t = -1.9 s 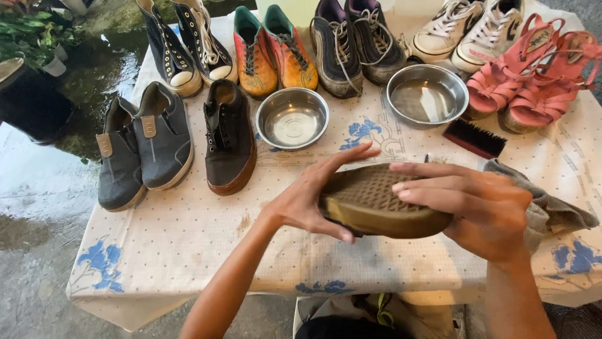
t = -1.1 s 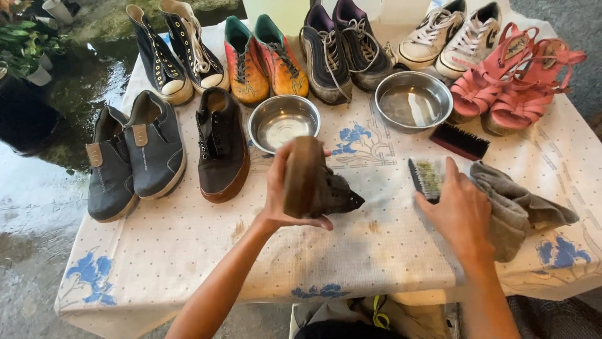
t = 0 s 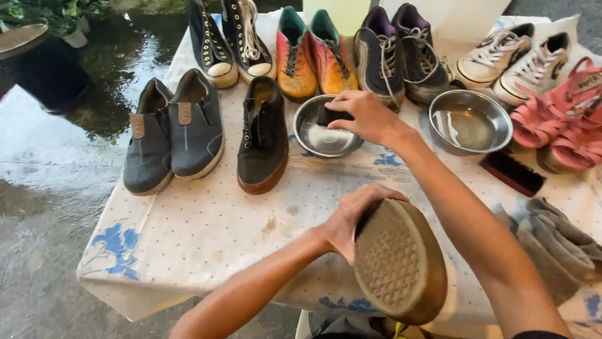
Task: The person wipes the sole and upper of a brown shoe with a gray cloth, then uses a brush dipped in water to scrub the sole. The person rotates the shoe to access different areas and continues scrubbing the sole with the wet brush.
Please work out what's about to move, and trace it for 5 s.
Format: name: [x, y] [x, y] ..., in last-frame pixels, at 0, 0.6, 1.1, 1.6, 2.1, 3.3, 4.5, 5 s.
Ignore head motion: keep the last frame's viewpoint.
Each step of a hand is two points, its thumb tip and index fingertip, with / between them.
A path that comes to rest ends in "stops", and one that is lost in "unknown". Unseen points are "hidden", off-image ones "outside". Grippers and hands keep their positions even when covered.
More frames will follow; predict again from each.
dark brown sneaker with gum sole: [399, 259] [402, 258] [397, 204] [395, 152] [406, 148] [420, 171] [416, 173] [422, 175]
black scrub brush with pale bristles: [335, 116] [332, 131] stops
left hand: [378, 268]/[404, 196] [379, 271]/[405, 196] [390, 251]/[385, 160] [396, 200]/[369, 146] [392, 195]/[382, 147] [397, 208]/[387, 154] [389, 207]/[384, 149] [394, 220]/[390, 156]
right hand: [329, 128]/[327, 110] [348, 110]/[347, 99] [469, 150]/[445, 107] [397, 167]/[397, 82] [428, 157]/[415, 81] [440, 144]/[435, 104] [417, 131]/[430, 109] [425, 115]/[422, 102]

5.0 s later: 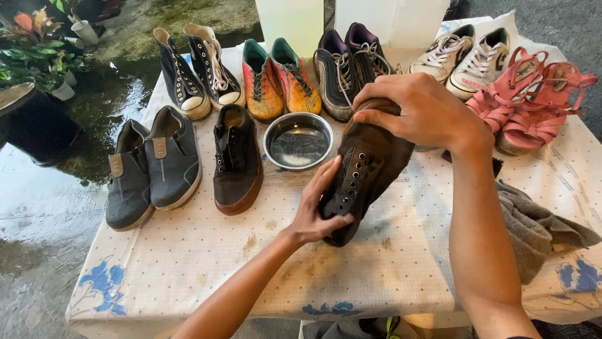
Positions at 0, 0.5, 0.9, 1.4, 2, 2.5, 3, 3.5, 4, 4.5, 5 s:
dark brown sneaker with gum sole: [366, 171] [366, 171] [366, 169] [363, 172] [361, 171] [362, 171] [361, 170] [364, 171] [366, 170] [363, 175] [353, 174]
left hand: [349, 217]/[340, 158] [322, 197]/[337, 158] [356, 211]/[323, 146] [370, 220]/[340, 154] [367, 214]/[354, 169] [337, 190]/[353, 184] [358, 212]/[335, 171] [339, 192]/[356, 178] [360, 204]/[356, 173] [361, 212]/[346, 174] [346, 213]/[323, 176]
right hand: [355, 117]/[354, 107] [357, 112]/[358, 106] [369, 123]/[358, 97] [371, 133]/[353, 103] [360, 130]/[346, 98] [362, 130]/[346, 99] [365, 129]/[348, 100] [370, 129]/[354, 102] [372, 131]/[358, 102] [360, 155]/[343, 89] [334, 180]/[319, 88]

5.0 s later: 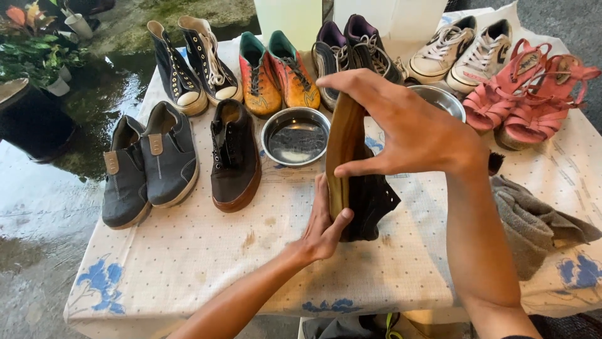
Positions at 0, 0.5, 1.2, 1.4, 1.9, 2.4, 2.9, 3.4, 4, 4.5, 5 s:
dark brown sneaker with gum sole: [354, 171] [363, 179] [364, 178] [362, 179] [363, 178] [366, 178] [367, 180] [365, 185] [387, 221] [385, 214] [388, 213]
black scrub brush with pale bristles: [295, 139] [295, 139] [295, 139] [295, 139] [295, 139] [295, 139] [295, 139] [295, 139] [292, 140] [290, 129] [296, 119]
left hand: [346, 211]/[322, 173] [347, 216]/[332, 177] [352, 211]/[357, 183] [352, 211]/[357, 182] [355, 211]/[350, 176] [343, 208]/[350, 170] [348, 208]/[350, 173] [345, 219]/[343, 165] [354, 256]/[358, 181] [352, 248]/[362, 178] [357, 246]/[363, 177]
right hand: [335, 179]/[319, 84] [367, 102]/[338, 87] [356, 165]/[341, 84] [355, 167]/[343, 92] [361, 168]/[343, 97] [368, 169]/[350, 101] [373, 169]/[357, 106] [379, 161]/[355, 118] [290, 144]/[293, 126] [290, 141]/[292, 119] [298, 137]/[289, 107]

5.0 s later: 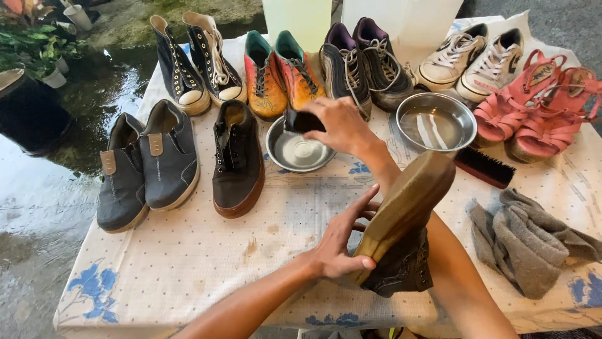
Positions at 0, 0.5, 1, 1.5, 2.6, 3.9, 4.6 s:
black scrub brush with pale bristles: [304, 121] [299, 126] [292, 125] [287, 126] [291, 118] stops
left hand: [371, 262]/[376, 187] [375, 270]/[375, 183] [376, 273]/[377, 184] [374, 274]/[377, 186] [375, 268]/[378, 190] stops
right hand: [305, 139]/[297, 108] [301, 136]/[297, 119] [293, 135]/[287, 114] [294, 134]/[280, 114] [309, 125]/[284, 107] [297, 129]/[284, 108] [298, 130]/[282, 104]

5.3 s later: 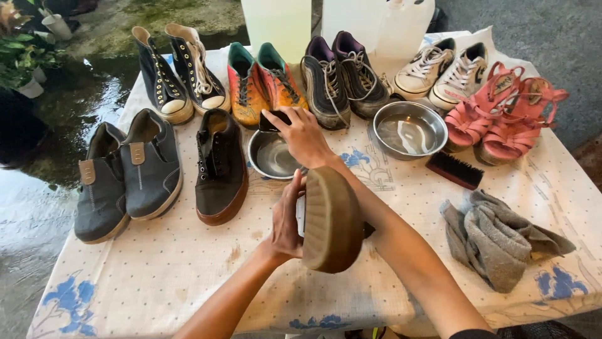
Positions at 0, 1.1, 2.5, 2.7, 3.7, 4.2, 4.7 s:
dark brown sneaker with gum sole: [333, 220] [353, 249] [364, 256] [361, 241] [368, 199] [331, 190] [340, 202]
black scrub brush with pale bristles: [277, 121] [279, 124] [280, 121] [281, 120] [293, 120] [374, 103] [406, 122]
left hand: [327, 253]/[295, 170] [325, 283]/[324, 188] [325, 287]/[333, 198] [329, 280]/[339, 200] [339, 243]/[341, 186] [309, 199]/[327, 171] [346, 209]/[323, 168]
right hand: [280, 131]/[264, 111] [287, 134]/[267, 117] [271, 150]/[268, 92] [274, 151]/[265, 109] [282, 142]/[280, 103] [357, 119]/[361, 93] [389, 133]/[410, 110]

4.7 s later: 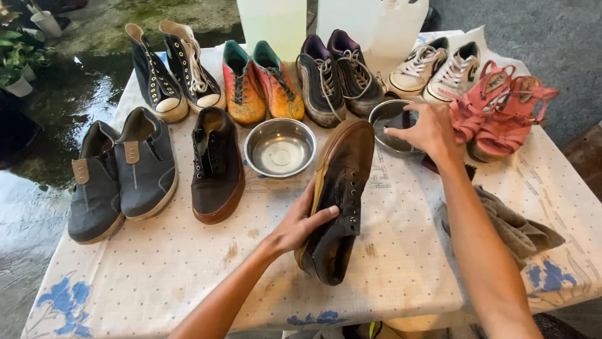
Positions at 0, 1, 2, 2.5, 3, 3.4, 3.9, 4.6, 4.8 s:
dark brown sneaker with gum sole: [337, 201] [347, 225] [352, 230] [339, 223] stops
black scrub brush with pale bristles: [401, 121] [400, 125] [414, 111] [411, 113] [408, 115] stops
left hand: [343, 207]/[319, 167] [348, 213]/[345, 169] [350, 216]/[352, 178] [337, 203]/[346, 174] [336, 202]/[347, 177] stops
right hand: [385, 132]/[405, 109] [384, 136]/[403, 114] [401, 105]/[414, 96] [399, 115]/[411, 98] [392, 121]/[407, 101] [390, 121]/[404, 103] stops

